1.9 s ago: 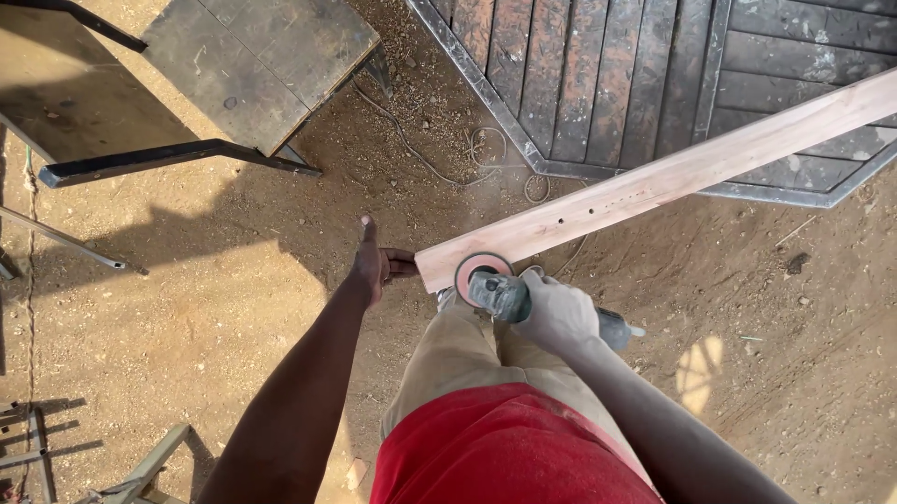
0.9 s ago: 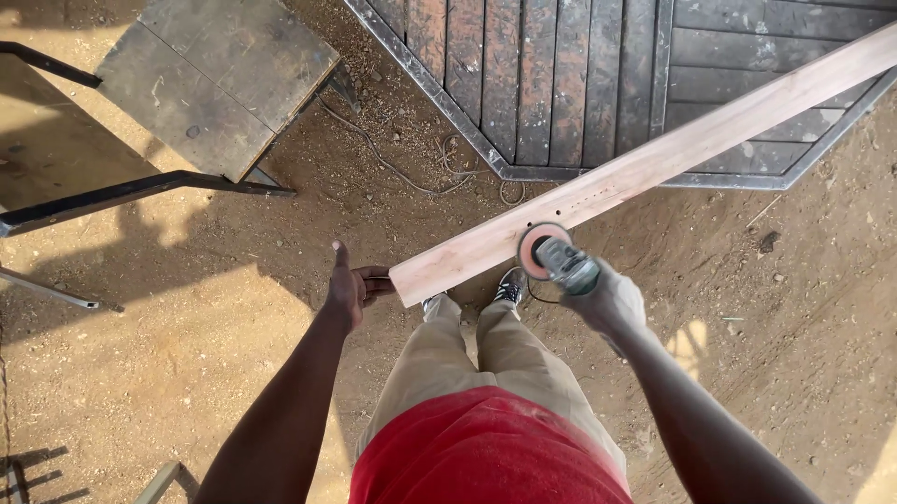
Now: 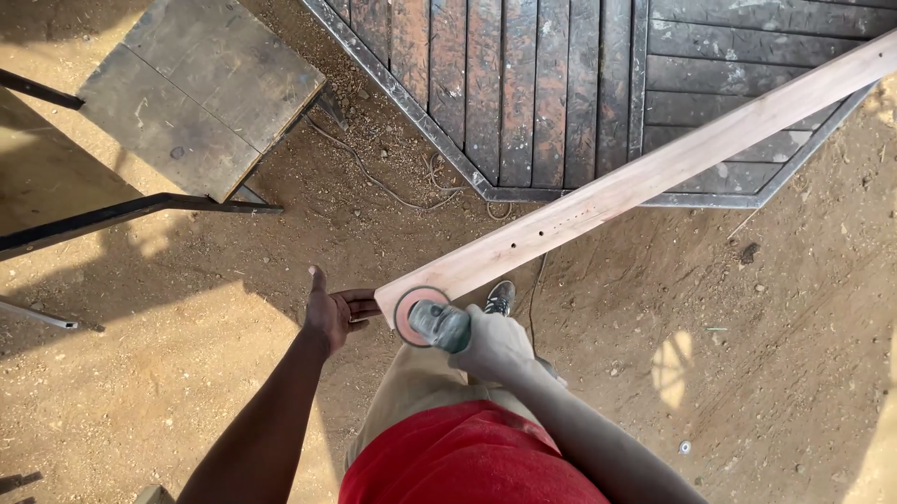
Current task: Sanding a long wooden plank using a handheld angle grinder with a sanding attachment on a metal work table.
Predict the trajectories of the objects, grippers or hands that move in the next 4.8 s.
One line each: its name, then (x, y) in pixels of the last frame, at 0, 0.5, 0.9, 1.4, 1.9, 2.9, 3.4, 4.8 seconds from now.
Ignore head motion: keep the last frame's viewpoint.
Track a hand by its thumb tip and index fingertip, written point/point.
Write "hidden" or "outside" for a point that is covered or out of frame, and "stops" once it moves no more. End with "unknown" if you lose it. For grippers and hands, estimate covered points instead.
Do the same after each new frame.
long pale wooden plank: (698, 151) (699, 149) (695, 154) (703, 150) (699, 155) (687, 148) (679, 154) (728, 130)
angle grinder with sanding disc: (469, 337) (574, 271) (474, 324) (612, 280) (651, 264) (756, 222) (621, 275) (858, 156)
left hand: (309, 269)/(376, 292) (311, 278)/(378, 293) (302, 285)/(372, 292) (383, 274)/(390, 286) (381, 275)/(381, 285) (384, 274)/(372, 301) (380, 277)/(375, 300) (647, 202)/(620, 167)
right hand: (454, 356)/(474, 323) (545, 280)/(570, 264) (461, 336)/(471, 308) (589, 288)/(616, 274) (628, 272)/(650, 256) (731, 230)/(756, 217) (607, 281)/(622, 263) (832, 158)/(844, 159)

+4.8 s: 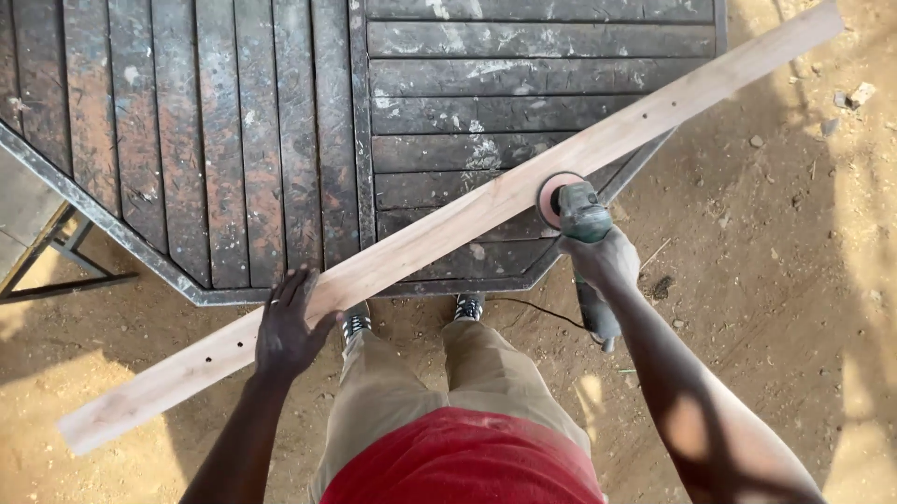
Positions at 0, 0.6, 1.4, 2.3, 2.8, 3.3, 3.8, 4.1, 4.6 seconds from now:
long pale wooden plank: (448, 227) (413, 252) (434, 235) (418, 249) (453, 209) (410, 242) (351, 274) (345, 273) (418, 236)
angle grinder with sanding disc: (587, 252) (497, 305) (400, 390) (253, 408) (438, 386) (358, 350) (131, 469) (110, 476) (373, 344)
left hand: (340, 320)/(310, 281) (239, 357)/(212, 339) (79, 405)/(76, 427) (81, 421)/(83, 419) (75, 478)/(87, 461) (73, 448)/(85, 433) outside/(108, 428) (1, 456)/(108, 428) (66, 422)/(124, 421)
right hand: (554, 257)/(583, 252) (469, 316)/(496, 301) (371, 408)/(408, 388) (226, 435)/(266, 395) (402, 385)/(440, 381) (329, 375)/(372, 340) (114, 488)/(134, 453) (101, 494)/(111, 461) (339, 366)/(383, 334)

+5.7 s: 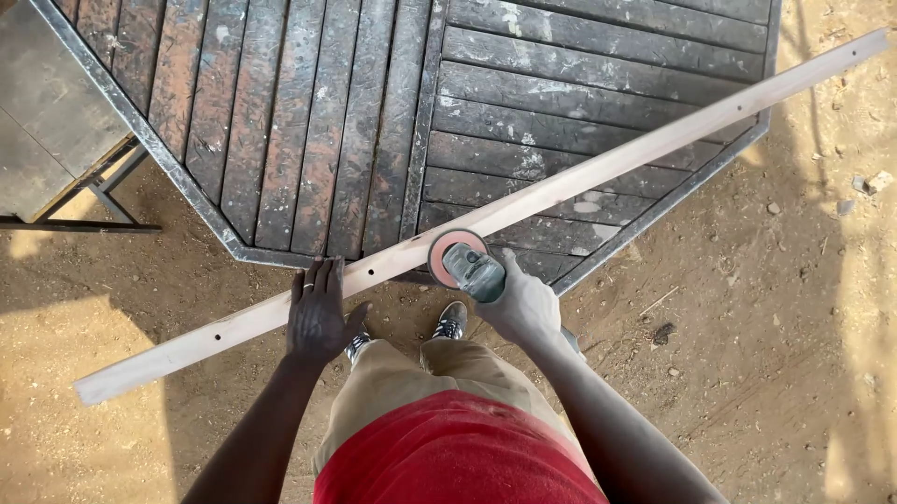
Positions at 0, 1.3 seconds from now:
angle grinder with sanding disc: (496, 288) (582, 236)
left hand: (369, 302)/(338, 263) (404, 277)/(362, 240)
right hand: (475, 305)/(506, 262) (564, 246)/(585, 235)

